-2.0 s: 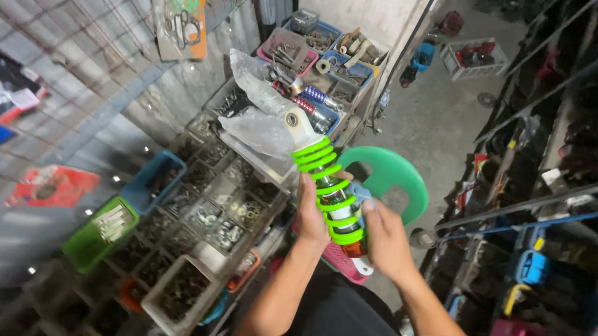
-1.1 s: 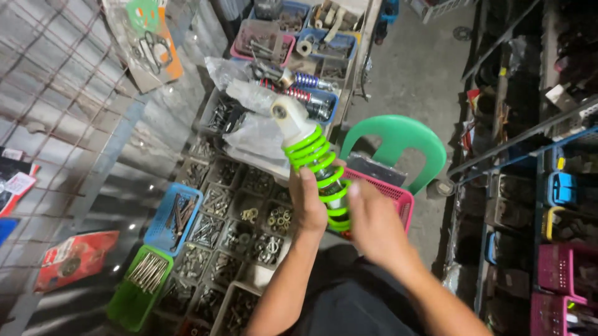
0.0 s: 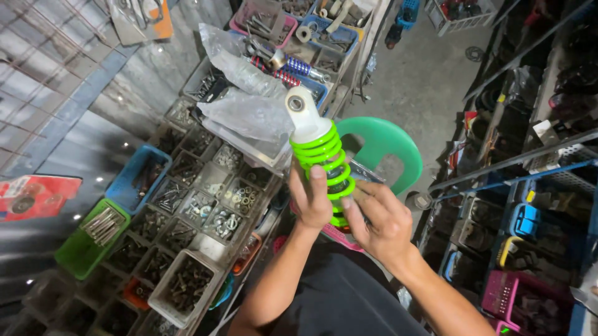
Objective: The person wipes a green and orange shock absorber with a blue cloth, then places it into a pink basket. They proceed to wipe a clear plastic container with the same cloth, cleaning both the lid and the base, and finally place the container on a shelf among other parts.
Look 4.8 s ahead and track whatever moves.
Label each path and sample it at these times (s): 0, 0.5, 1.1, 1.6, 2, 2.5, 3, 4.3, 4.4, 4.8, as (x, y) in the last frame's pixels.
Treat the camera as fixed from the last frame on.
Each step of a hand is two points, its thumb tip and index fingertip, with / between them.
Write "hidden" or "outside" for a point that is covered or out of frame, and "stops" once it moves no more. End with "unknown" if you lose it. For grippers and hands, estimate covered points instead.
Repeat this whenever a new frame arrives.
green and orange shock absorber: (324, 163) (282, 163) (287, 162) (274, 153) (297, 184) (293, 175) (290, 207) (292, 238) (288, 243) (299, 206)
blue cloth: (363, 213) (341, 178) (299, 202) (281, 159) (295, 153) (311, 145) (314, 162) (333, 159) (321, 161) (328, 174)
left hand: (326, 168)/(320, 138) (252, 150)/(280, 133) (261, 158)/(290, 150) (258, 165)/(287, 146) (274, 174)/(296, 152) (282, 166)/(301, 151) (272, 170)/(309, 178) (291, 187)/(302, 166) (288, 179)/(306, 168) (261, 159)/(313, 188)
right hand: (345, 198)/(345, 195) (358, 183)/(348, 162) (290, 212)/(305, 185) (262, 198)/(288, 154) (314, 132)/(293, 132) (301, 158)/(311, 126) (278, 186)/(287, 149) (251, 201)/(266, 169) (245, 214)/(264, 185) (322, 187)/(321, 170)

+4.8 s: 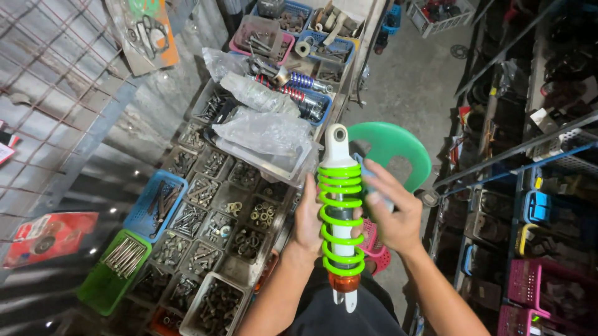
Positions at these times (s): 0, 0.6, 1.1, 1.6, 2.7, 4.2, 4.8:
green and orange shock absorber: (341, 217) (358, 231) (336, 192) (340, 184) (344, 183) (334, 177) (332, 181)
blue cloth: (372, 182) (390, 214) (384, 180) hidden (373, 215) (375, 207) (389, 206)
left hand: (296, 175)/(353, 197) (342, 192)/(379, 216) (311, 161)/(333, 159) (323, 163)/(341, 148) (369, 168)/(351, 150) (337, 145)/(322, 143) (313, 137)/(322, 136)
right hand: (368, 195)/(364, 178) (405, 173)/(366, 176) (382, 180)/(375, 157) (362, 187)/(346, 178) (339, 233)/(353, 193) (378, 213)/(374, 204) (375, 205)/(378, 207)

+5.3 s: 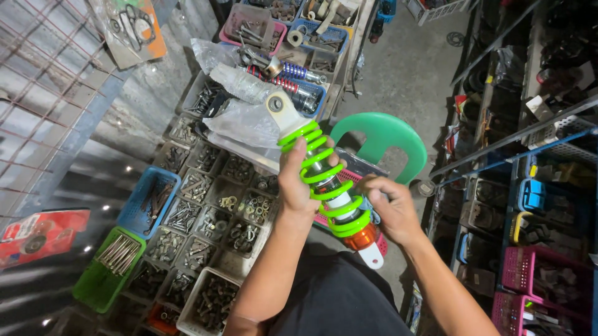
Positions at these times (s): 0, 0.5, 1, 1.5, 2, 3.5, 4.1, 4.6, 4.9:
green and orange shock absorber: (325, 179) (322, 168) (326, 173) (319, 162) (317, 161) (315, 163) (319, 168) (319, 163) (314, 165)
blue cloth: (372, 207) (354, 197) (378, 205) (390, 189) (385, 240) (399, 184) (364, 201) (348, 167) (339, 173)
left hand: (301, 141)/(315, 128) (324, 143)/(312, 131) (318, 139)/(319, 131) (290, 125)/(303, 124) (274, 121)/(307, 119) (284, 132)/(298, 128) (314, 157)/(307, 133) (325, 172)/(312, 122) (332, 179)/(321, 146)
right hand: (372, 188)/(362, 199) (336, 227)/(342, 224) (359, 199)/(362, 200) (395, 191)/(392, 177) (371, 204)/(361, 216) (389, 194)/(388, 165) (361, 215)/(352, 186) (341, 169)/(340, 128) (331, 181)/(333, 137)

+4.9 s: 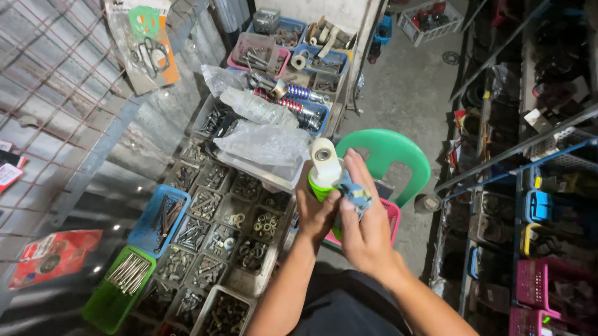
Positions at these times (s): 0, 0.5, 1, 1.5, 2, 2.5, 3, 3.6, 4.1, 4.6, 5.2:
green and orange shock absorber: (327, 185) (327, 179) (371, 238) (397, 242) (375, 237) (346, 214) (347, 199) (355, 202) (359, 199) (345, 193) (321, 196)
blue cloth: (353, 192) (354, 191) (392, 183) (405, 203) (387, 198) (378, 202) (372, 214) (372, 208) (381, 211) (377, 218) (361, 234)
clear plastic bag: (262, 144) (262, 144) (262, 144) (262, 144) (262, 144) (262, 144) (262, 144) (262, 144) (262, 144) (256, 150) (279, 160)
left hand: (346, 197)/(332, 166) (333, 184)/(326, 160) (332, 191)/(352, 184) (373, 204)/(377, 188) (353, 197)/(372, 188) (337, 188)/(350, 188) (340, 184)/(338, 188) (352, 189)/(345, 196) (363, 190)/(348, 185) (286, 157)/(283, 150) (303, 178)/(311, 175)
right hand: (346, 200)/(345, 158) (345, 195)/(348, 160) (369, 188)/(365, 186) (405, 207)/(404, 204) (387, 201)/(386, 200) (378, 203)/(371, 197) (358, 235)/(374, 217) (364, 223)/(375, 211) (368, 230)/(369, 217) (363, 225)/(356, 215) (332, 229)/(330, 218)

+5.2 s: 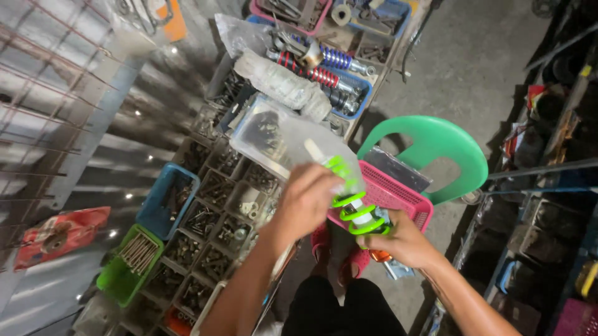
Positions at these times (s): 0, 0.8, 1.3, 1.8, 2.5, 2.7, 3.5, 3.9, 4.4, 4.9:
green and orange shock absorber: (352, 203) (364, 168) (401, 173) (405, 188) (378, 202) (379, 201) (392, 181) stops
blue cloth: (396, 261) (427, 231) (446, 212) (414, 213) (390, 209) (394, 207) (355, 161) (322, 123) (319, 145) (329, 158)
clear plastic bag: (304, 149) (371, 154) (395, 167) (393, 184) (364, 203) (365, 202) (388, 178) stops
clear rectangular plastic container in wrap: (271, 138) (271, 138) (271, 138) (271, 138) (271, 138) (271, 138) (271, 138) (271, 138) (279, 139) (286, 139)
left hand: (332, 184)/(344, 182) (393, 188)/(377, 166) (415, 187)/(399, 173) (409, 198)/(395, 196) (368, 204)/(370, 209) (367, 204)/(370, 209) (344, 186)/(344, 183) (303, 174)/(295, 167) (304, 178)/(285, 175) (302, 172)/(285, 171)
right hand: (360, 247)/(359, 230) (357, 231)/(365, 216) (423, 206)/(430, 213) (405, 229)/(414, 217) (389, 222)/(396, 216) (391, 221)/(397, 216) (223, 91)/(224, 93) (322, 142)/(327, 135) (314, 162)/(328, 141) (323, 169)/(339, 150)

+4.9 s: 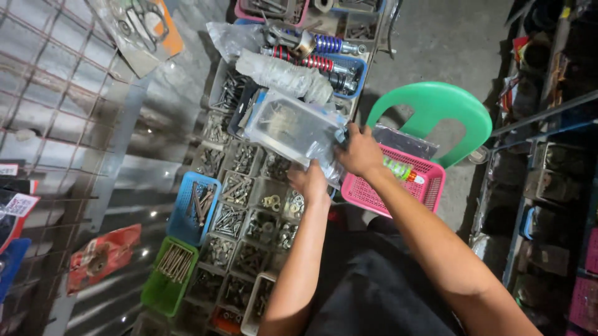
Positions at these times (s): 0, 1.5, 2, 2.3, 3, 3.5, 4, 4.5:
blue cloth: (342, 140) (374, 205) (459, 247) (477, 267) outside (563, 163) (587, 173) (583, 191)
clear rectangular plastic container in wrap: (294, 131) (307, 161) (395, 168) (455, 162) (440, 154) (423, 163) (445, 160) (466, 182)
left hand: (318, 159)/(301, 161) (315, 211)/(296, 183) (396, 249)/(374, 208) (416, 239)/(416, 230) (398, 191)/(381, 181) (357, 162)/(368, 172) (451, 193)/(435, 162) (468, 195)/(409, 147)
right hand: (338, 151)/(350, 130) (356, 201)/(356, 191) (439, 233)/(440, 217) (465, 246)/(470, 234) outside (527, 159)/(531, 154) (561, 168)/(556, 163) (563, 176)/(557, 181)

